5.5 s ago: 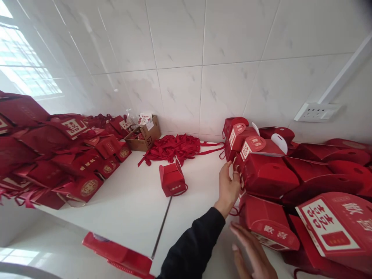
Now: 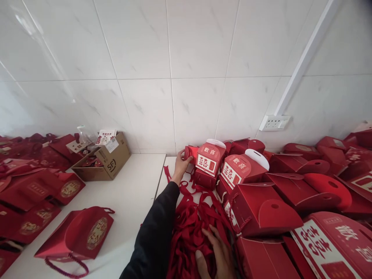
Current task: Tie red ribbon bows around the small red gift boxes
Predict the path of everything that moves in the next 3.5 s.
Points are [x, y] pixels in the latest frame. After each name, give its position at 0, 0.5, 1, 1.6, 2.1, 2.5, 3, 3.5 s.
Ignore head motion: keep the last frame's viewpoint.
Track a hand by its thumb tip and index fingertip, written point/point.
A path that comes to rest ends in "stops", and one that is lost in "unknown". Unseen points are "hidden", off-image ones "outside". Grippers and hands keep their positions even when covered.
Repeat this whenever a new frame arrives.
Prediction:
bunch of red ribbons: [195, 232] [196, 237] [192, 238] [197, 242] [186, 258] [184, 262] [179, 269] [179, 275]
small dark red gift box: [192, 153] [193, 155] [182, 156] [179, 158] stops
left hand: [192, 154]/[187, 150] [193, 154]/[189, 151] [179, 143]/[174, 142] [204, 177]/[203, 173] [187, 195]/[184, 187] [183, 187]/[180, 184] [157, 219]/[160, 206] [169, 201]/[174, 194]
right hand: [202, 248]/[203, 231] [204, 250]/[203, 234] [203, 252]/[204, 237] [204, 253]/[206, 238] [203, 253]/[204, 239] [203, 253]/[204, 239] [200, 256]/[209, 231] [174, 220]/[191, 199]

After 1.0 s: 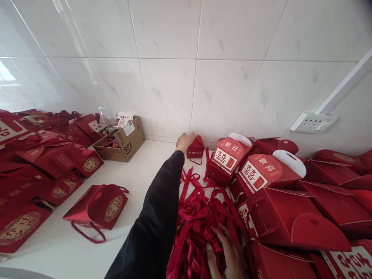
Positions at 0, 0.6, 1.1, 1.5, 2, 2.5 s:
bunch of red ribbons: [201, 229] [204, 232] [192, 244] [191, 249] [188, 256] [186, 260]
left hand: [194, 133]/[189, 132] [217, 172]/[216, 167] [197, 186]/[195, 179] [195, 178]/[192, 175] [169, 205]/[171, 193] [180, 190]/[185, 183]
right hand: [211, 244]/[212, 229] [212, 245]/[214, 231] [211, 245]/[212, 232] [212, 246]/[212, 231] [210, 249]/[219, 226] [185, 209]/[202, 191]

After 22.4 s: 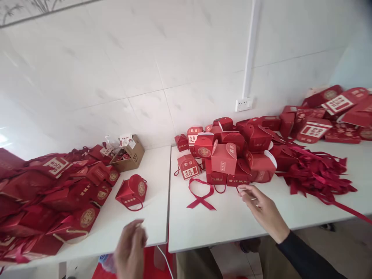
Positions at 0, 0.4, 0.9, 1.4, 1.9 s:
red gift box with white label: [189, 166] [188, 164] [186, 189] stops
single red ribbon: [201, 198] [199, 199] [204, 195] [206, 187] [219, 195]
left hand: [151, 216]/[150, 213] [191, 173]/[174, 159] [192, 201]/[173, 180] [192, 208]/[181, 190] [207, 209]/[213, 215]
right hand: [241, 192]/[238, 190] [202, 204]/[199, 205] [213, 191]/[216, 196] [215, 191]/[220, 199] [234, 197]/[228, 197]

